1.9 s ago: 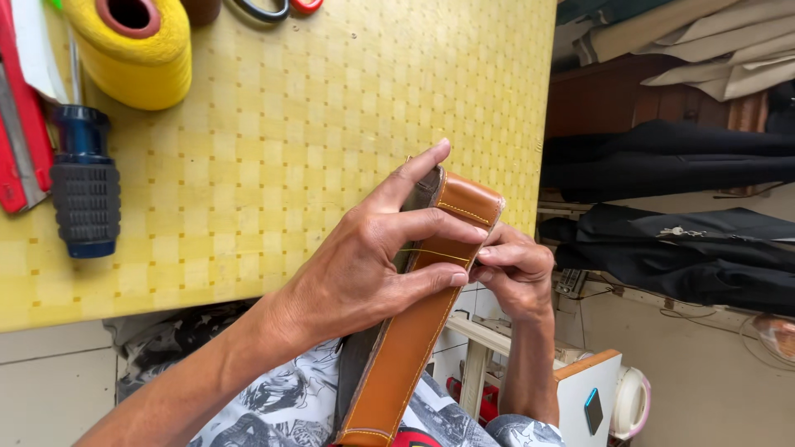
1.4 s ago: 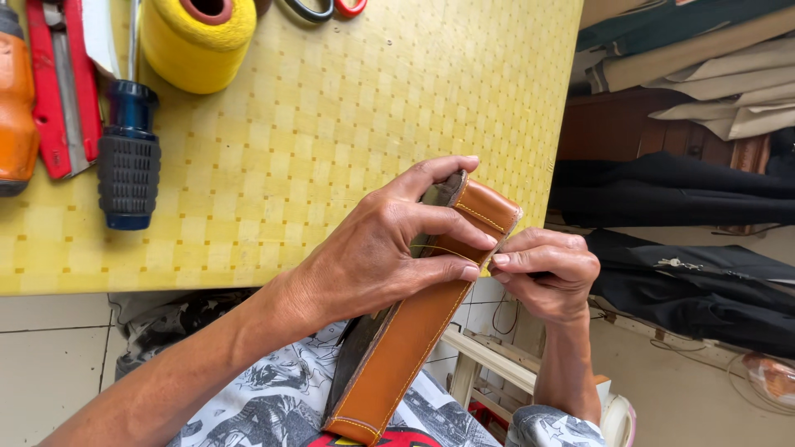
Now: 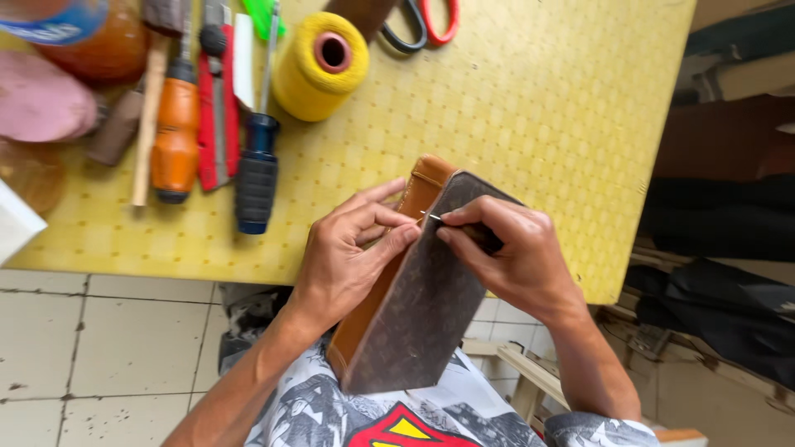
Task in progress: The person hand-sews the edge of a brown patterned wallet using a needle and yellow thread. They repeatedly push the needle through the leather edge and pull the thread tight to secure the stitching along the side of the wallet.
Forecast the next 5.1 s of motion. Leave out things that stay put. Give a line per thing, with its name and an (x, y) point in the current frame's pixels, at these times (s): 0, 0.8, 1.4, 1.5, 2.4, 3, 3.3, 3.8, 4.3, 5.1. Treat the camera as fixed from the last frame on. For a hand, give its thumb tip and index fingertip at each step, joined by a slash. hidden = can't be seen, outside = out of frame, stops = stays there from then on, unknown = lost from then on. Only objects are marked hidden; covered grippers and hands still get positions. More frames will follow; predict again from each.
brown patterned wallet: (422, 283) (428, 280) (424, 277) (425, 279) (427, 289) (434, 286) (434, 288) (434, 287) (441, 286) (441, 292)
sewing needle with small handle: (435, 217) (428, 202) (424, 199) (425, 201) (447, 216) (428, 212) (427, 212) (425, 211) (462, 199) (496, 229)
yellow thread: (417, 220) (406, 196) (399, 189) (390, 186) (408, 214) (407, 206) (412, 208) (412, 210) (431, 203) (421, 210)
left hand: (417, 232)/(414, 227) (403, 194)/(415, 185) (381, 192)/(394, 182) (370, 185)/(378, 158) (380, 199)/(393, 205) (401, 207)/(412, 196) (403, 210)/(417, 201) (398, 212)/(412, 208) (408, 207)/(416, 204) (385, 191)/(393, 186)
right hand: (442, 232)/(455, 229) (433, 214)/(434, 204) (436, 211)/(435, 197) (436, 211)/(437, 195) (454, 226)/(456, 217) (430, 223)/(435, 208) (432, 222)/(436, 209) (426, 217)/(444, 215) (460, 202)/(464, 222) (501, 238)/(500, 227)

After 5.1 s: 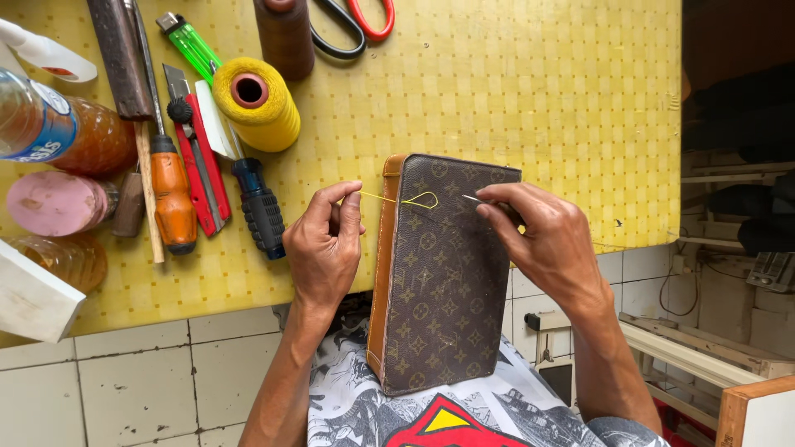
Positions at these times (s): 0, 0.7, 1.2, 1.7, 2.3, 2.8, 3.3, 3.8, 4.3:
brown patterned wallet: (442, 273) (442, 273) (442, 273) (442, 273) (442, 273) (442, 273) (440, 260) (444, 256) (435, 258)
sewing needle with small handle: (476, 199) (425, 218) hidden hidden (422, 208) (451, 210) (437, 212) (447, 210) (437, 207)
yellow thread: (400, 201) (391, 197) (397, 197) (390, 201) (380, 191) (370, 192) (367, 162) (377, 167) (427, 260)
left hand: (354, 195)/(360, 188) (360, 197)/(367, 188) (345, 196)/(353, 191) (340, 217)/(352, 230) (363, 195)/(373, 189) (363, 210)/(374, 216) (318, 152)/(336, 169) (342, 225)/(353, 221) (354, 274)/(334, 237)
right hand: (482, 206)/(479, 195) (431, 225)/(433, 219) (493, 215)/(493, 218) outside (420, 210)/(425, 204) (436, 207)/(436, 204) (421, 201)/(421, 204) (424, 207)/(432, 204) (679, 298)/(696, 315)

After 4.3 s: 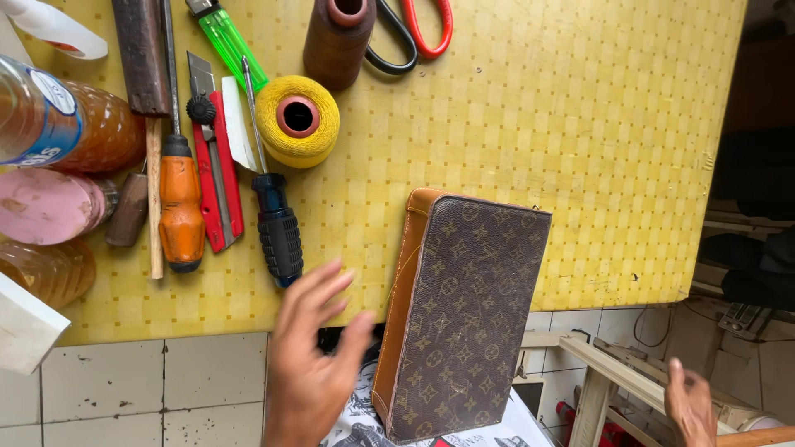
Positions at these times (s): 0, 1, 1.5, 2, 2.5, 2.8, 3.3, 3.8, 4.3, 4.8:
brown patterned wallet: (460, 315) (450, 317) (448, 316) (446, 315) (481, 362) (494, 375) (493, 378) (491, 375) (489, 373) (451, 334)
sewing needle with small handle: (466, 255) (446, 248) (440, 250) (440, 253) (552, 321) (573, 338) (575, 343) (568, 339) (558, 339) (460, 273)
yellow thread: (405, 258) (405, 258) (405, 258) (405, 258) (405, 258) (405, 258) hidden hidden hidden (444, 277)
left hand: (370, 321)/(352, 275) (422, 272)/(421, 229) (421, 271)/(420, 229) (412, 270)/(421, 229) (515, 354)/(524, 302) (533, 376)/(552, 330) (537, 374)/(549, 343) (533, 370)/(545, 347) (530, 368)/(538, 345) (438, 296)/(438, 289)
right hand: (675, 359)/(686, 374) (458, 281)/(456, 255) (458, 278)/(449, 254) (462, 280)/(450, 259) (565, 341)/(559, 326) (581, 353)/(577, 343) (587, 347)/(580, 348) (584, 338)/(578, 346) (573, 338)/(569, 349) (468, 284)/(473, 281)

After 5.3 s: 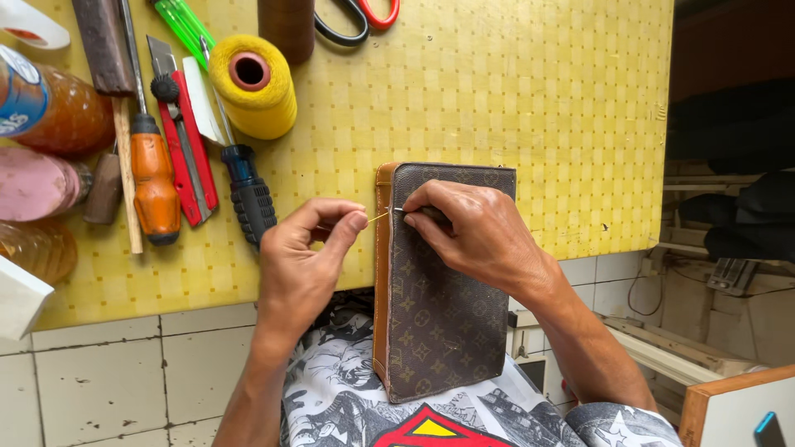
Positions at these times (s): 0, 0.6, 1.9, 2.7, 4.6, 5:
sewing needle with small handle: (401, 211) (399, 209) (437, 180) (475, 215) hidden (434, 236)
yellow thread: (378, 216) (387, 209) (418, 190) (408, 208) stops
left hand: (360, 214)/(360, 213) (380, 215)/(385, 205) (376, 207)/(387, 202) (365, 203)/(373, 200) (361, 223)/(364, 238) (367, 211)/(376, 223)
right hand: (413, 216)/(410, 211) (407, 214)/(415, 208) (437, 185)/(439, 195) (489, 237)/(486, 213) (610, 222)/(610, 205) (429, 229)/(436, 224)

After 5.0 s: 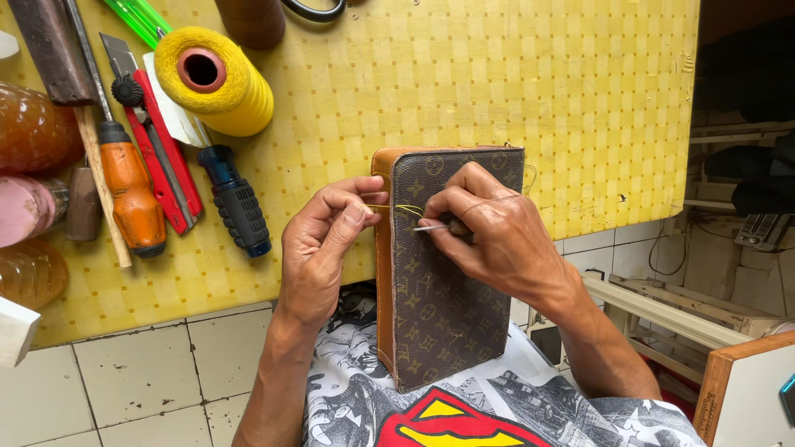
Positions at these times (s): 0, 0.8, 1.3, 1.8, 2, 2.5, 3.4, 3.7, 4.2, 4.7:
brown patterned wallet: (445, 267) (449, 259) (446, 247) (452, 264) (452, 264) (448, 268) (444, 260) (448, 267) (485, 297) (492, 311)
sewing needle with small handle: (432, 228) (457, 212) (433, 222) hidden hidden hidden (415, 201) (432, 219) (548, 261) (570, 269)
yellow thread: (394, 207) (379, 212) (373, 200) (536, 273) stops
left hand: (357, 208)/(367, 220) (380, 217)/(375, 213) (366, 197)/(363, 223) (363, 214)/(353, 205) (339, 287)/(324, 271) (376, 224)/(374, 176) (392, 215)/(392, 167) (408, 233)/(405, 170) (501, 291)/(511, 243) (522, 302)/(536, 260)
right hand: (427, 221)/(433, 215) (424, 201)/(418, 198) (412, 200)/(408, 202) (484, 194)/(481, 180) (615, 249)/(633, 228) (631, 262)/(634, 241) (436, 227)/(420, 203) (456, 237)/(437, 217) (564, 283)/(549, 265) (586, 287)/(574, 275)

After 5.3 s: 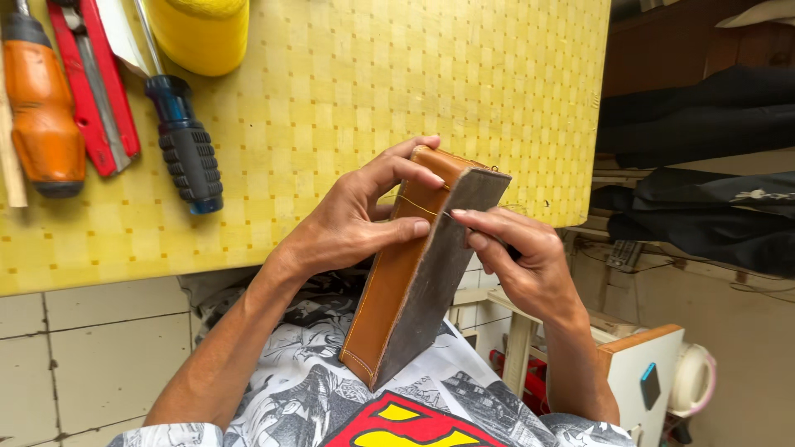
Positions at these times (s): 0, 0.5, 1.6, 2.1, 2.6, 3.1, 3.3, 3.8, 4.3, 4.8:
brown patterned wallet: (420, 267) (421, 261) (457, 295) (458, 295) (456, 296) (461, 296) (469, 299) (489, 304) (420, 268) (416, 261)
sewing needle with small handle: (450, 215) (439, 210) (531, 261) (528, 260) (522, 258) (524, 256) (538, 259) (480, 229) (416, 196) (391, 184)
yellow thread: (417, 205) (417, 205) (417, 205) (417, 205) (417, 205) (417, 205) (417, 205) (417, 205) (402, 199) (374, 179)
left hand: (429, 226)/(439, 190) (418, 221)/(424, 182) (510, 256)/(517, 236) (510, 254)/(523, 239) (510, 254)/(518, 243) (518, 251)/(523, 243) (530, 256)/(532, 238) (551, 276)/(561, 257) (395, 219)/(388, 212) (358, 181)/(359, 174)
right hand: (473, 235)/(455, 215) (461, 226)/(444, 208) (546, 270)/(539, 263) (539, 267)/(536, 263) (531, 269)/(528, 263) (531, 262)/(534, 261) (544, 263)/(548, 261) (563, 291)/(561, 284) (431, 211)/(431, 202) (397, 201)/(404, 185)

